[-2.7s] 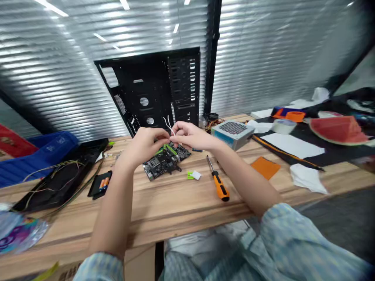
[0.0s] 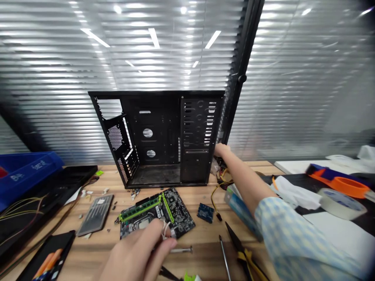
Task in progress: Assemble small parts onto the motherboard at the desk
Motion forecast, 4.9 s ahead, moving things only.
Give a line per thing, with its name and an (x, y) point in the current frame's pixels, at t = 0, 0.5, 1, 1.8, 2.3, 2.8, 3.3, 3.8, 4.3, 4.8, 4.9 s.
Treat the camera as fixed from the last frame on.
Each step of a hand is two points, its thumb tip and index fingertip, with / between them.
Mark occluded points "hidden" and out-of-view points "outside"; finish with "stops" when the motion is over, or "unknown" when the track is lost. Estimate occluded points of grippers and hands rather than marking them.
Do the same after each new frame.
small silver square heatsink: (198, 279) (198, 279) (198, 279) outside (193, 263) (179, 254) (177, 261) (177, 262) (166, 280) outside outside
thin white ties: (167, 228) (166, 226) (169, 224) (161, 234) hidden hidden hidden hidden hidden hidden hidden

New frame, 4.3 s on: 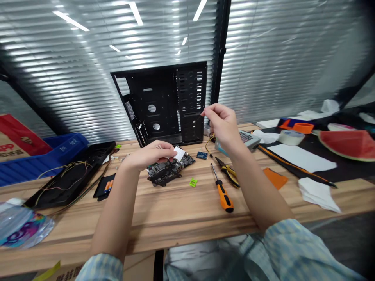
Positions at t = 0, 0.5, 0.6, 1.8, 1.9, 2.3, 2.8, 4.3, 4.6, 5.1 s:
small silver square heatsink: (179, 154) (182, 158) (182, 158) (182, 164) (182, 164) (181, 164) (179, 164) (173, 150) stops
black mounting bracket: (166, 175) (174, 177) (170, 179) (175, 183) (174, 183) (177, 185) (176, 186) (175, 180) (170, 176) (173, 176)
left hand: (181, 154)/(172, 161) (183, 158)/(178, 164) (182, 158)/(178, 164) (182, 165)/(178, 170) (181, 164)/(178, 169) (179, 164)/(176, 168) (179, 163)/(175, 168) (172, 150)/(169, 153) (173, 148)/(168, 154) (175, 149)/(172, 153)
right hand: (203, 106)/(205, 117) (200, 107)/(199, 115) (199, 107)/(199, 115) (211, 106)/(204, 111) (211, 106)/(204, 112) (210, 106)/(205, 112) (210, 106)/(205, 113) (196, 117)/(197, 124) (189, 127)/(192, 133) (179, 140)/(181, 144)

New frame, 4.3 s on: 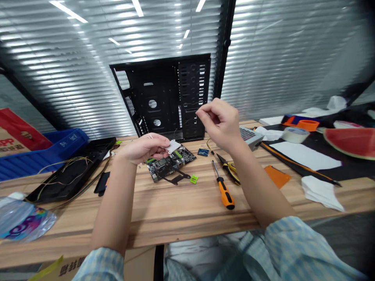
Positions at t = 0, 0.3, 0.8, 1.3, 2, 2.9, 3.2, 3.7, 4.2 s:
small silver square heatsink: (173, 146) (173, 144) (175, 144) (179, 147) (180, 148) (180, 148) (181, 149) (182, 150) (182, 154)
black mounting bracket: (175, 176) (170, 173) (173, 173) (177, 173) (177, 173) (174, 173) (177, 174) (174, 172) (171, 169)
left hand: (173, 146)/(169, 149) (174, 144)/(168, 150) (175, 145)/(172, 149) (178, 148)/(173, 151) (178, 149)/(175, 152) (179, 149)/(175, 152) (180, 147)/(177, 152) (184, 138)/(177, 145) (185, 139)/(178, 147)
right hand: (198, 112)/(199, 119) (191, 122)/(194, 128) (180, 136)/(182, 140) (179, 132)/(181, 138) (179, 137)/(180, 144) (177, 140)/(180, 144) (178, 139)/(181, 144) (180, 141)/(181, 145) (180, 145)/(181, 147)

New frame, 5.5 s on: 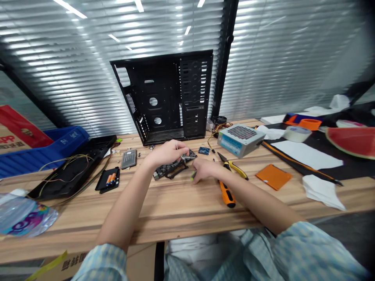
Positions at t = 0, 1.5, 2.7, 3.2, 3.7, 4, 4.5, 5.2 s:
lime green plastic clip: (193, 176) (191, 137) (193, 126) (195, 120) (193, 121) (191, 124) (189, 125) (188, 127)
thin white ties: (176, 145) (169, 143) (169, 142) (169, 143) hidden hidden hidden hidden
right hand: (195, 183)/(197, 176) (188, 146)/(191, 139) (191, 123)/(193, 127) (195, 120)/(193, 121) (194, 122)/(192, 122) (190, 124)/(189, 124) (190, 122)/(192, 126) (188, 129)/(186, 124)

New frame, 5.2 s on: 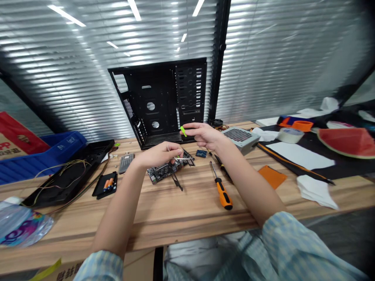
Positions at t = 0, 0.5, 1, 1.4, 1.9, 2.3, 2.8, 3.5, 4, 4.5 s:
small silver square heatsink: (182, 159) (182, 159) (180, 158) (181, 155) (177, 153) (178, 156) (176, 155) (170, 147) (171, 146) (173, 146)
lime green plastic clip: (183, 131) (183, 144) (188, 156) (190, 153) (215, 154) (188, 175) (185, 169) (183, 161) (182, 161) (178, 167)
black mounting bracket: (176, 180) (177, 176) (174, 176) (173, 175) (169, 168) (179, 175) (176, 178) (174, 173) (169, 173) (168, 169)
thin white ties: hidden hidden (169, 146) (168, 144) (164, 141) (167, 142) (163, 139) (157, 134) stops
left hand: (186, 152)/(182, 161) (187, 152)/(182, 161) (187, 150)/(182, 158) (186, 148)/(180, 154) (183, 141)/(180, 148) (186, 147)/(187, 146) (183, 143)/(182, 148) (178, 137)/(175, 140) (178, 137)/(176, 140) (182, 137)/(180, 140)
right hand: (184, 133)/(182, 128) (185, 129)/(183, 125) (190, 116)/(191, 112) (195, 110)/(195, 105) (191, 128)/(191, 124) (178, 144)/(176, 141) (182, 138)/(180, 131) (196, 130)/(194, 118) (190, 127)/(193, 120) (183, 125)/(184, 133)

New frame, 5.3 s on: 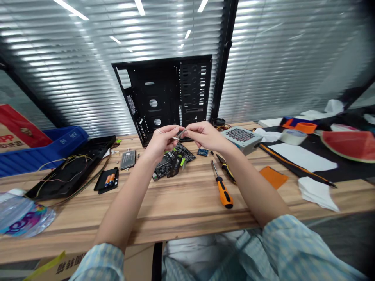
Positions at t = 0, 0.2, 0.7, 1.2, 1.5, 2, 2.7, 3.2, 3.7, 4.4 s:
lime green plastic clip: (183, 162) (184, 164) (184, 165) (182, 171) (184, 172) (186, 174) (189, 178) (189, 180) (193, 182) (183, 172)
black mounting bracket: (175, 164) (175, 165) (176, 165) (176, 165) (176, 168) (177, 168) (178, 170) (181, 170) (182, 167) (170, 160)
thin white ties: (161, 132) (161, 132) (160, 132) (162, 132) (163, 133) (165, 133) (165, 133) (166, 134) (172, 140) hidden
left hand: (183, 129)/(184, 130) (183, 129)/(184, 129) (184, 129)/(183, 131) (185, 130)/(181, 136) (188, 131)/(184, 137) (190, 131)/(187, 136) (190, 134)/(187, 138) (189, 133)/(189, 140) (194, 138)/(190, 149) (181, 129)/(181, 134)
right hand: (182, 131)/(183, 138) (180, 136)/(182, 143) (180, 140)/(184, 147) (188, 156)/(182, 150) (187, 130)/(185, 130) (181, 129)/(185, 130) (182, 126)/(181, 127) (188, 130)/(189, 132) (185, 134)/(186, 135) (188, 125)/(189, 128)

